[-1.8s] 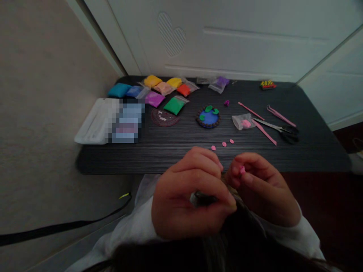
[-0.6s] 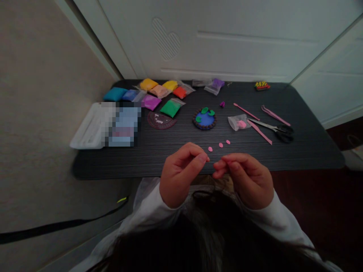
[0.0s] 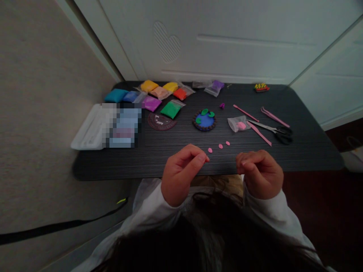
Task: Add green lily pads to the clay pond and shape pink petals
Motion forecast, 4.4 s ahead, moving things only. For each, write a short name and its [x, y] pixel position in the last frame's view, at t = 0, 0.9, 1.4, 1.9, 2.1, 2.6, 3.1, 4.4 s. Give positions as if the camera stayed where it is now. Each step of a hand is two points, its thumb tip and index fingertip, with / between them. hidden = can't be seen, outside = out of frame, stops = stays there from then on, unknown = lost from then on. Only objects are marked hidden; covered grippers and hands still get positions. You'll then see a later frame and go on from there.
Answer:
small pink clay piece: hidden [229, 160] [228, 166] [227, 170] stops
left hand: [203, 156]/[207, 163] [211, 159]/[234, 158] [202, 159]/[231, 165] [205, 162]/[233, 168] [204, 161]/[232, 168] [213, 163]/[234, 170] [209, 162]/[233, 170] [210, 164]/[232, 171]
right hand: [246, 163]/[245, 167] [224, 163]/[234, 158] [223, 171]/[236, 146] [221, 174]/[234, 145] [221, 174]/[234, 145] [219, 175]/[230, 145] stops

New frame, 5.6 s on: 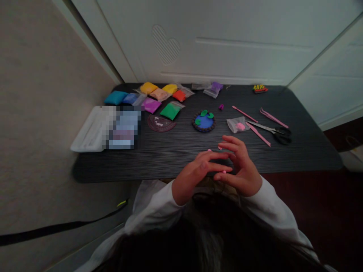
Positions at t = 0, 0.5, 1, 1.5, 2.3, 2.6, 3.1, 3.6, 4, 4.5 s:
small pink clay piece: [224, 172] [225, 168] [224, 172] [222, 167] [195, 154] [195, 155] [198, 156] [198, 156] [197, 154] [191, 154]
pink plastic sculpting knife: [259, 134] [259, 134] [259, 134] [259, 134] [253, 128] [259, 132] [209, 157] [205, 160] [202, 158] [254, 141]
left hand: [204, 161]/[231, 171] [200, 159]/[229, 170] [206, 163]/[233, 173] [218, 170]/[222, 167] [195, 158]/[197, 155] [195, 160]/[195, 155] [198, 158]/[197, 157] [198, 158]/[198, 156] [196, 158]/[197, 157] [193, 157]/[195, 151]
right hand: [216, 178]/[222, 146] [218, 175]/[225, 144] [216, 179]/[222, 146] [220, 170]/[224, 145] [258, 134]/[257, 132] [267, 138]/[266, 137] [216, 166]/[208, 156] [211, 168]/[204, 160] [207, 165]/[199, 156] [254, 149]/[252, 140]

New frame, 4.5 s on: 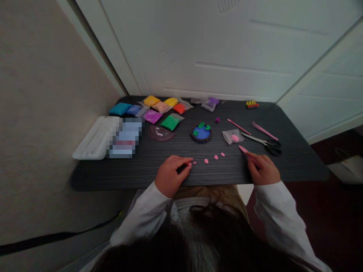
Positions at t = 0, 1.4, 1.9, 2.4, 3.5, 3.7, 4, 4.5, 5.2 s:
small pink clay piece: [189, 164] [207, 180] hidden hidden [233, 162] [234, 162] [233, 162] [226, 163] [227, 164]
left hand: [191, 166]/[193, 161] [208, 184]/[205, 179] [197, 171]/[197, 164] stops
right hand: [248, 159]/[245, 152] [210, 182]/[208, 180] [232, 174]/[231, 163] [231, 177]/[232, 163] [237, 165]/[233, 159] [237, 164]/[233, 160] [236, 163]/[233, 161] [230, 165]/[226, 163] [231, 166]/[227, 160]

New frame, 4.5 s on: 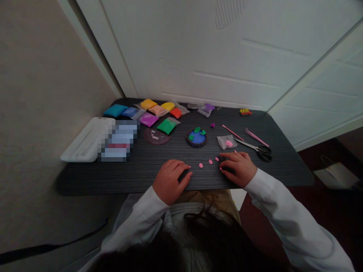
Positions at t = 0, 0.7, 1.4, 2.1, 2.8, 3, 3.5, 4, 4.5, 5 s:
right hand: [224, 171]/[220, 168] [225, 171]/[221, 166] [221, 185]/[222, 167] [224, 181]/[224, 165] [222, 183]/[221, 167] [221, 183]/[221, 167] [227, 178]/[225, 166] [222, 179]/[222, 166] [221, 179]/[221, 166] [226, 177]/[225, 164]

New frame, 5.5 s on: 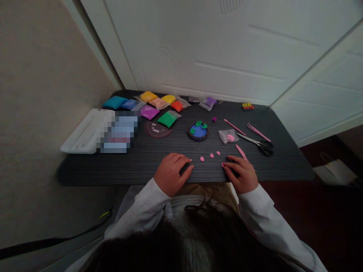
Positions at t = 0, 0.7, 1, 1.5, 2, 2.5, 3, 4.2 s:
right hand: [227, 169]/[225, 163] [215, 186]/[223, 163] [223, 181]/[222, 163] [225, 179]/[221, 162] [224, 181]/[224, 161] [229, 185]/[223, 165] stops

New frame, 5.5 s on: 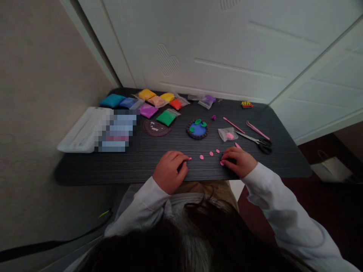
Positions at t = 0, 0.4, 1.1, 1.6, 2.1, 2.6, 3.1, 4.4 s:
small pink clay piece: [222, 163] [222, 163] [224, 151] stops
tiny pink clay bit: [190, 159] [190, 159] [190, 160] [192, 159] [196, 163] [202, 166] [219, 154] hidden
left hand: [186, 163]/[191, 160] [185, 163]/[190, 160] [190, 161]/[191, 160] [192, 162]/[193, 160] [195, 165]/[197, 163] [200, 168]/[201, 167] [197, 166]/[198, 165] [195, 163]/[196, 165]
right hand: [223, 162]/[221, 161] [224, 162]/[223, 162] [236, 150]/[232, 147] [233, 167]/[228, 162] [206, 166]/[201, 161] [205, 168]/[202, 167] [221, 161]/[217, 156] [219, 162]/[219, 161]

